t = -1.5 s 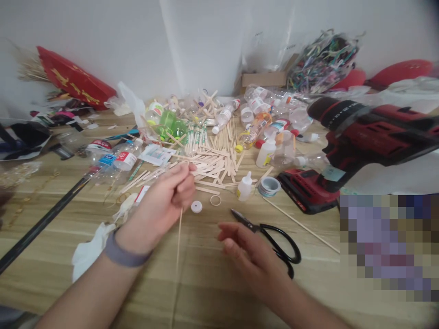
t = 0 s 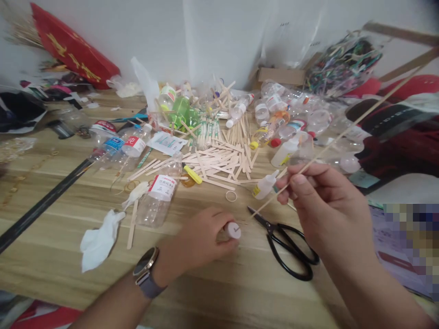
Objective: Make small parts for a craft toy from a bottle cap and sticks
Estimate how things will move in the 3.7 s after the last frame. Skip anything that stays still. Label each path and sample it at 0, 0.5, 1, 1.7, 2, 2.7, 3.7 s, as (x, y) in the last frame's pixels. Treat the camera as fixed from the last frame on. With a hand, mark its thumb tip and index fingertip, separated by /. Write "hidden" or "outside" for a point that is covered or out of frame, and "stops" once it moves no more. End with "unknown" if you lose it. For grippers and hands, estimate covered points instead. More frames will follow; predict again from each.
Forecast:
white bottle cap: (234, 231) (237, 238) (238, 242) (237, 233) (238, 242) (237, 241) (222, 207)
long wooden skewer with crosspiece: (322, 153) (319, 157) (315, 159) (244, 212) (240, 236) (238, 230) (227, 229)
left hand: (235, 239)/(234, 229) (241, 251)/(239, 232) (239, 253)/(239, 239) (245, 245)/(245, 231) (246, 255)/(240, 246) (241, 254)/(236, 249) (230, 210)/(228, 203)
right hand: (291, 175)/(289, 172) (292, 177)/(290, 174) (287, 181)/(284, 179) (243, 213)/(236, 212) (244, 191)/(240, 199) (230, 191)/(239, 192) (223, 238)/(236, 256)

